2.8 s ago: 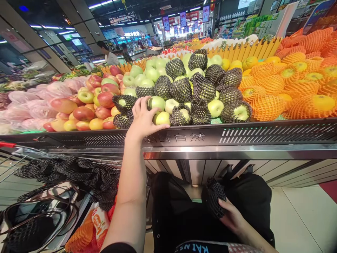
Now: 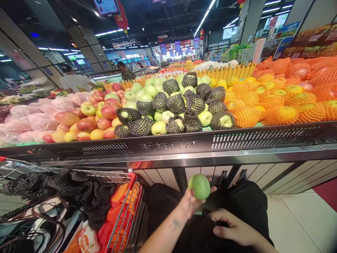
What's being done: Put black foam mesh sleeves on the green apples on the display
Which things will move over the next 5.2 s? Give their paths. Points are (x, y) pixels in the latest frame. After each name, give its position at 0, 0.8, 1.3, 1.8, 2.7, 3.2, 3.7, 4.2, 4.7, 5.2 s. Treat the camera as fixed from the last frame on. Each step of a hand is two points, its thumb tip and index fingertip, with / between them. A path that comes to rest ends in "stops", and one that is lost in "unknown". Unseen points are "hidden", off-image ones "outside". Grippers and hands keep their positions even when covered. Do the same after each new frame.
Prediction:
green apple: (199, 186) (207, 194) (211, 206) (215, 208) (204, 194) (206, 198) (212, 200) (210, 207) (210, 204) (219, 205)
black foam mesh sleeve: (210, 226) (214, 218) (221, 216) (213, 210) (204, 193) (204, 197) (208, 199) (206, 208) (207, 206) (215, 205)
left hand: (193, 189)/(204, 176) (205, 193)/(216, 200) (209, 217)/(223, 202) (200, 197)/(214, 201) (199, 197)/(200, 187) (200, 197)/(200, 187) (208, 216)/(205, 188) (203, 219)/(210, 193) (204, 226)/(209, 189) (204, 205)/(205, 187)
right hand: (214, 231)/(212, 233) (214, 201)/(211, 202) (216, 198)/(213, 200) (214, 189)/(210, 190) (211, 210)/(211, 188) (215, 209)/(211, 192) (218, 214)/(218, 191) (217, 224)/(214, 193) (215, 242)/(215, 184) (213, 216)/(218, 191)

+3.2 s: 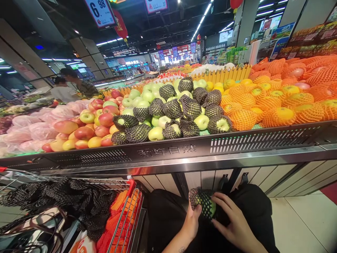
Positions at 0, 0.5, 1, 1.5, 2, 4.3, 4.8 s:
green apple: (205, 205) (211, 208) (208, 216) (208, 212) (218, 214) (149, 119) (149, 119)
black foam mesh sleeve: (203, 204) (207, 206) (204, 217) (205, 215) (213, 214) (149, 123) (149, 123)
left hand: (199, 204)/(200, 193) (208, 225)/(204, 194) (202, 229)/(209, 200) (203, 236)/(208, 195) (203, 213)/(204, 193) unknown
right hand: (215, 217)/(210, 199) (218, 222)/(217, 197) (217, 233)/(213, 199) outside/(214, 190) (213, 225)/(218, 198) (208, 213)/(210, 191) (203, 213)/(202, 193)

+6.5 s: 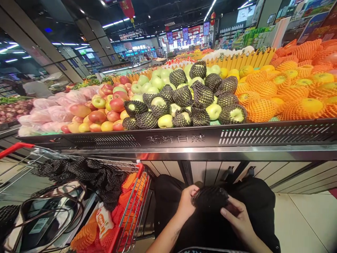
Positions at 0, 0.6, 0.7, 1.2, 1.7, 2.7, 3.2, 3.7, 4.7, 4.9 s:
green apple: (214, 111) (214, 111) (214, 111) (214, 111) (217, 108) (217, 113) (220, 135) (204, 178) (215, 188) (213, 188)
black foam mesh sleeve: (210, 200) (224, 186) (224, 187) (235, 194) (230, 188) (227, 187) (230, 187) (210, 216) (209, 216) (212, 209)
left hand: (204, 196)/(201, 197) (202, 186)/(206, 186) (206, 190)/(210, 189) (198, 157)/(203, 155) (213, 112)/(219, 105) (218, 122)/(215, 104) (216, 143)/(216, 134) (204, 176)/(200, 168) (211, 187)/(212, 178) (208, 185)/(211, 177)
right hand: (221, 208)/(222, 195) (237, 195)/(233, 178) (237, 196)/(232, 179) (234, 196)/(234, 190) (229, 189)/(231, 187) (225, 189)/(226, 187) (227, 189)/(227, 185) (214, 229)/(216, 232) (207, 201)/(207, 202) (212, 192)/(212, 194)

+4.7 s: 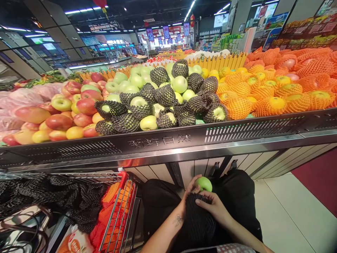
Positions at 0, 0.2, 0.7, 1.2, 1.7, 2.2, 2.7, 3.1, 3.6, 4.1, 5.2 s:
green apple: (203, 186) (201, 187) (202, 188) (205, 192) (203, 193) (206, 191) (207, 188) (209, 182) (208, 182) (204, 187) hidden
black foam mesh sleeve: (200, 216) (202, 208) (204, 204) (206, 198) (204, 196) (207, 192) (207, 189) (208, 183) (207, 182) (204, 188) hidden
left hand: (200, 186)/(201, 176) (197, 185)/(199, 176) (198, 186)/(201, 178) (199, 184)/(203, 181) (198, 181)/(201, 183) (209, 202)/(203, 177) (209, 199)/(201, 177) (198, 186)/(199, 180) (201, 185)/(201, 188) (203, 199)/(194, 174) unknown
right hand: (197, 201)/(196, 202) (201, 191)/(201, 193) (206, 187)/(207, 187) (209, 182)/(205, 185) (208, 184)/(203, 185) (213, 183)/(208, 184) (214, 182)/(206, 181) (216, 180)/(210, 179) (216, 179)/(209, 177) (213, 180)/(205, 179) (204, 128)/(202, 106)

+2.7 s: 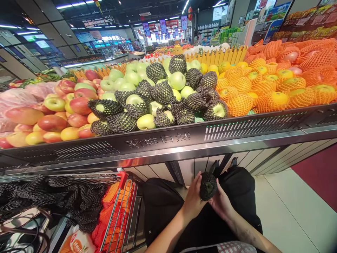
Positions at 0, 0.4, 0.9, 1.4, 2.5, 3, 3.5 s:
green apple: (207, 186) (209, 181) (208, 180) (204, 186) hidden (185, 136) (199, 105)
black foam mesh sleeve: (207, 187) (209, 181) (208, 181) (205, 186) hidden (187, 137) (200, 105)
green apple in black mesh: (196, 101) (196, 101) (196, 101) (196, 101) (196, 101) (191, 99) (193, 82)
left hand: (210, 198)/(201, 176) (199, 185)/(199, 179) (201, 184)/(201, 187) (204, 198)/(194, 173) unknown
right hand: (215, 180)/(207, 180) (217, 179)/(211, 177) (216, 178)/(209, 176) (214, 178)/(205, 178) (204, 126)/(202, 103) (193, 109)/(184, 97) (190, 92)/(189, 78)

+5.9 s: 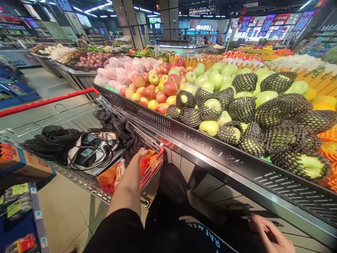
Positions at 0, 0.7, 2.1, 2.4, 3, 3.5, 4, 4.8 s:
green apple: (212, 108) (212, 108) (212, 108) (212, 108) (212, 108) (212, 108) (212, 108) (210, 98)
black foam mesh sleeve: (211, 113) (211, 113) (211, 113) (211, 113) (211, 113) (211, 113) (211, 113) (211, 99)
black foam mesh sleeve: hidden (190, 175) (220, 200) (222, 204) (224, 198) (220, 201) (231, 202) (243, 213)
left hand: (151, 145)/(149, 144) (178, 179)/(181, 184) (215, 192)/(218, 192) (219, 192)/(218, 188) (222, 209)/(222, 194) (222, 216)/(223, 203) (220, 180)/(218, 178) (218, 107)/(206, 89)
right hand: (254, 222)/(251, 218) (227, 209)/(219, 190) (224, 213)/(226, 207) (226, 216)/(224, 205) (226, 209)/(224, 202) (240, 206)/(225, 192) (254, 208)/(248, 202) (260, 217)/(255, 207)

